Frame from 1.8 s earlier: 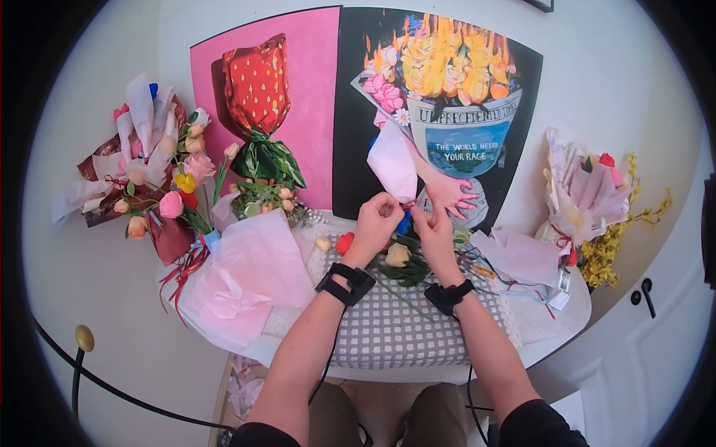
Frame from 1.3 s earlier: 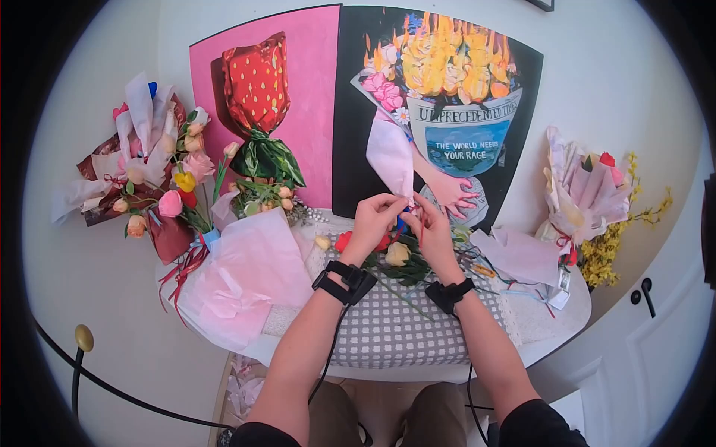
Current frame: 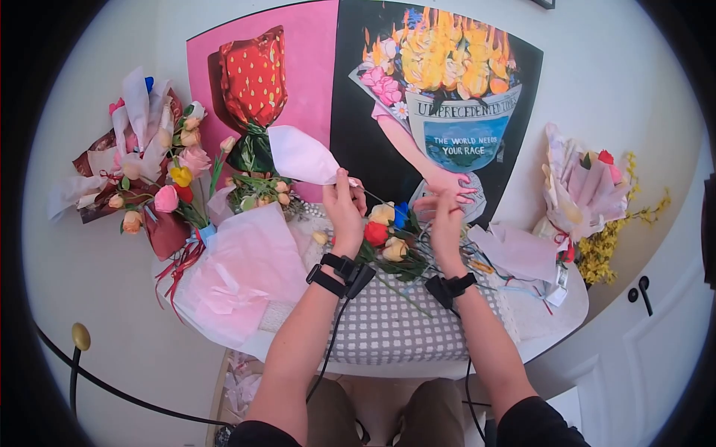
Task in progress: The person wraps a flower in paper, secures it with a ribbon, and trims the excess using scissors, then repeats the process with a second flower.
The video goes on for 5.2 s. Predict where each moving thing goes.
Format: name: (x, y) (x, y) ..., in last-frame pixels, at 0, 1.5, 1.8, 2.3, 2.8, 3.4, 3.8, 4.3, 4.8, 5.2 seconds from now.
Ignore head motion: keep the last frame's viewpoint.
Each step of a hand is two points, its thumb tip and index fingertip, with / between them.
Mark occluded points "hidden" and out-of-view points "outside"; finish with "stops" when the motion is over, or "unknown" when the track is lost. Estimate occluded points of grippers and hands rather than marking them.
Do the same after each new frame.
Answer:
blue rose: hidden (363, 111) (391, 118) (406, 130) (380, 134) (344, 143) (321, 149) (325, 151) (361, 148) (391, 147)
pale pink wrapping paper: (304, 156) (372, 143) (390, 149) (411, 160) (392, 156) (361, 158) (350, 161) (352, 162) (377, 152) (395, 160)
thin red ribbon: (431, 205) hidden (524, 252) stops
small gold-handled scissors: (479, 265) (479, 265) (479, 265) (479, 265) (479, 265) (479, 265) (480, 249) (482, 225) (482, 196) (426, 218)
left hand: (337, 170)/(347, 178) (381, 180)/(378, 185) (406, 193)/(397, 188) (405, 196)/(406, 203) (395, 192)/(395, 202) (393, 184)/(397, 187) (386, 179)/(389, 178) (390, 185)/(392, 183) (389, 193)/(402, 190) (396, 199)/(415, 193)
right hand: (454, 191)/(435, 187) (459, 222)/(461, 213) (393, 222)/(390, 219) (408, 223)/(404, 233) (412, 224)/(405, 234) (426, 216)/(418, 224) (451, 240)/(451, 241) (475, 254)/(476, 252) (480, 202)/(480, 199) (414, 222)/(415, 224)

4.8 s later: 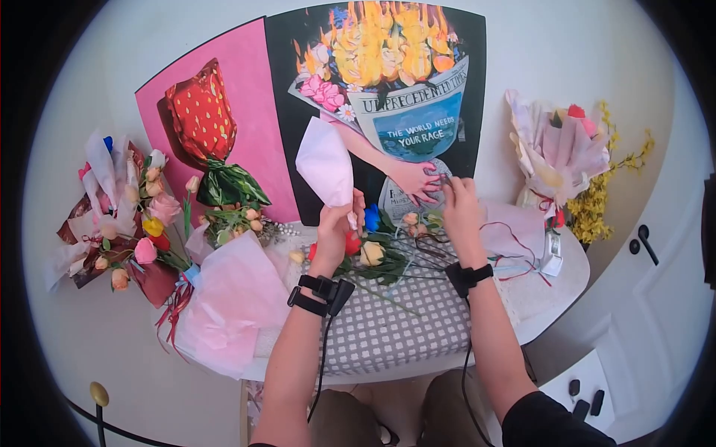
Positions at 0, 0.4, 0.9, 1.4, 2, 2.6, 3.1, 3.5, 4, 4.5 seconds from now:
blue rose: (310, 162) (339, 154) (376, 145) (367, 145) (346, 136) (354, 135) (356, 138) (363, 141) (342, 136) (356, 138)
pale pink wrapping paper: (326, 163) (346, 166) (353, 164) (347, 166) (330, 163) (337, 162) (339, 163) (345, 164) (328, 163) (341, 165)
small gold-handled scissors: (446, 182) (387, 219) (388, 221) (385, 224) (379, 221) (381, 219) (381, 217) (383, 218) (409, 201) (402, 211)
left hand: (346, 202)/(360, 195) (354, 206)/(374, 195) (362, 198)/(366, 196) (361, 197)/(362, 193) (345, 189)/(348, 188) (351, 192)/(352, 185) (355, 194)/(355, 185) (362, 195)/(360, 185) (347, 190)/(351, 188) (358, 194)/(364, 195)
right hand: (447, 189)/(446, 185) (377, 225)/(380, 226) (371, 232)/(381, 233) (370, 233)/(388, 227) (380, 226)/(383, 235) (381, 224)/(382, 232) (383, 222)/(387, 234) (384, 223)/(388, 233) (408, 205)/(408, 211) (388, 215)/(392, 219)

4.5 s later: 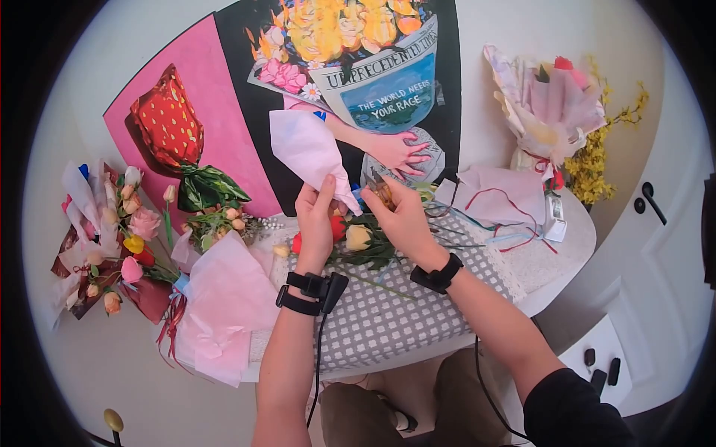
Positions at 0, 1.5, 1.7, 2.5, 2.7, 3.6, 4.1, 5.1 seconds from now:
blue rose: (319, 115) (290, 122) (292, 120) (287, 125) (270, 130) (313, 155) (336, 170) (345, 172)
pale pink wrapping paper: (307, 148) (290, 155) (292, 154) (285, 157) (269, 160) (337, 155) (342, 189) (351, 197)
small gold-handled scissors: (378, 188) (362, 202) (362, 202) (366, 199) (385, 182) (391, 181) (412, 172) (388, 179)
left hand: (329, 175)/(336, 176) (317, 172)/(326, 172) (320, 174)/(329, 171) (307, 172)/(317, 170) (291, 172)/(301, 168) (350, 182)/(356, 177) (345, 195)/(327, 176) (350, 186)/(351, 189)
right hand: (364, 194)/(371, 198) (368, 195)/(381, 211) (361, 199)/(374, 213) (357, 213)/(366, 223) (370, 195)/(375, 204) (377, 180)/(386, 197) (398, 165)/(396, 179) (374, 182)/(379, 199)

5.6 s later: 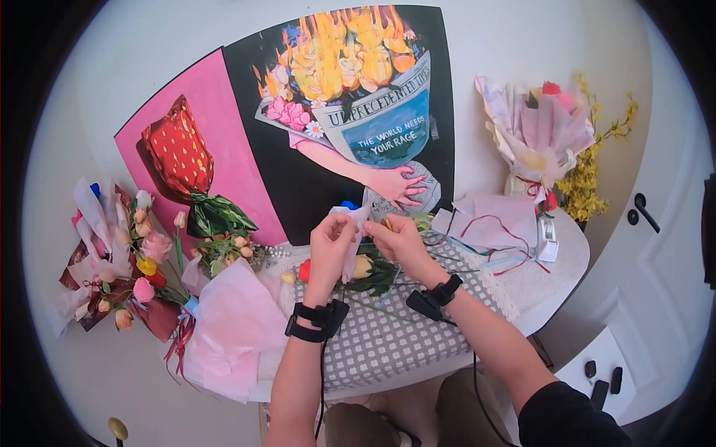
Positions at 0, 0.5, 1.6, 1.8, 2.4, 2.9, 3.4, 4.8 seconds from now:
blue rose: (348, 206) (349, 205) (349, 205) (348, 205) (338, 207) (341, 205) (339, 207) (364, 211)
pale pink wrapping paper: (352, 228) (353, 224) (354, 223) (353, 225) (349, 228) (349, 227) (349, 228) (369, 244)
small gold-handled scissors: (384, 221) (386, 219) (389, 217) (395, 211) (475, 152) (464, 142) (442, 142) hidden
left hand: (354, 223)/(355, 224) (360, 224)/(362, 224) (357, 221)/(363, 225) (352, 220)/(360, 225) (349, 220)/(356, 227) (351, 221)/(358, 229) (352, 222)/(359, 232) (353, 243)/(340, 269)
right hand: (369, 222)/(373, 237) (369, 221)/(376, 236) (372, 222)/(375, 223) (378, 214)/(384, 222) (467, 151)/(474, 159) (455, 143)/(456, 146) (427, 148)/(438, 149) (370, 265)/(394, 268)

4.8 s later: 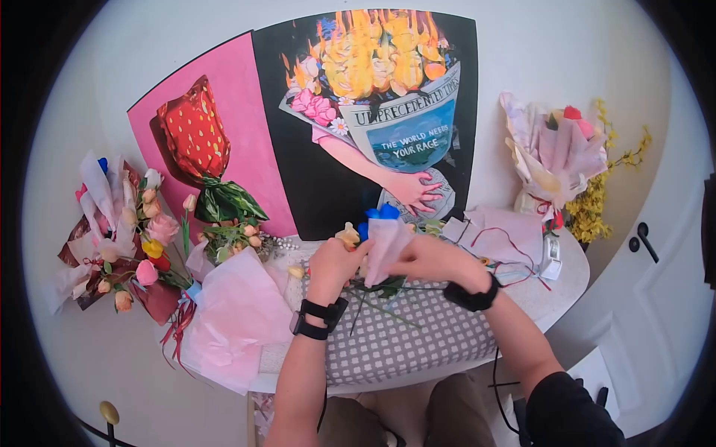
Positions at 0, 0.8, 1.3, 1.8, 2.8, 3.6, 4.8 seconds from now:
blue rose: (384, 215) (388, 224) (357, 161) (393, 157) (432, 179) (412, 186) (430, 165)
pale pink wrapping paper: (385, 247) (386, 257) (371, 208) (402, 199) (409, 206) (394, 197) (363, 203)
left hand: (368, 244)/(352, 268) (384, 275)/(368, 269) (364, 223)/(358, 219) (377, 226)/(378, 214) (384, 228)/(389, 224) (391, 236)/(392, 235) (321, 213)/(334, 215)
right hand: (387, 269)/(408, 274) (393, 241)/(398, 243) (397, 228)/(393, 220) (381, 236)/(385, 226) (387, 225)/(391, 227) (395, 221)/(393, 217) (405, 210)/(414, 198)

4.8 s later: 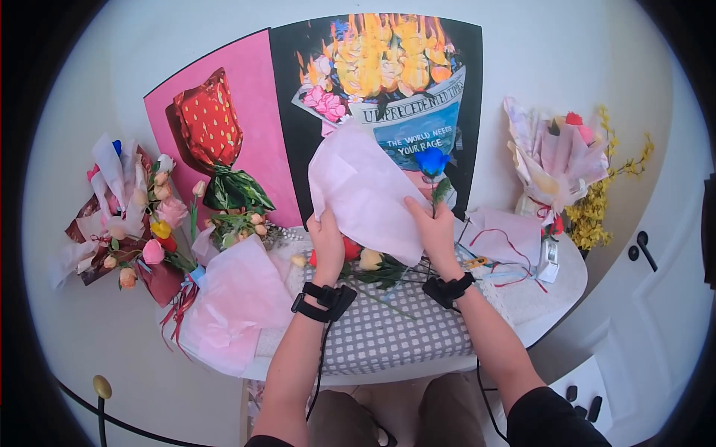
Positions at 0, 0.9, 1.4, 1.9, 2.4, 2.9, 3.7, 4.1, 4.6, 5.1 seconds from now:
blue rose: (432, 162) (413, 165) (385, 177) (385, 180) (384, 178) (334, 216) (320, 267) stops
pale pink wrapping paper: (366, 194) (328, 191) (243, 247) (242, 290) (238, 288) (247, 293) stops
left hand: (326, 202)/(338, 205) (272, 201)/(283, 198) (198, 191)/(212, 205) (237, 269)/(224, 237) (254, 331)/(237, 300) (287, 278)/(282, 241) (377, 249)/(374, 246) (371, 259)/(371, 259) stops
right hand: (406, 204)/(416, 194) (397, 219)/(404, 228) (390, 225)/(382, 233) (390, 226)/(382, 237) (393, 221)/(383, 233) (387, 236)/(384, 225) (383, 255)/(386, 252) (388, 238)/(395, 235) (566, 155)/(579, 160) (580, 157)/(586, 160)

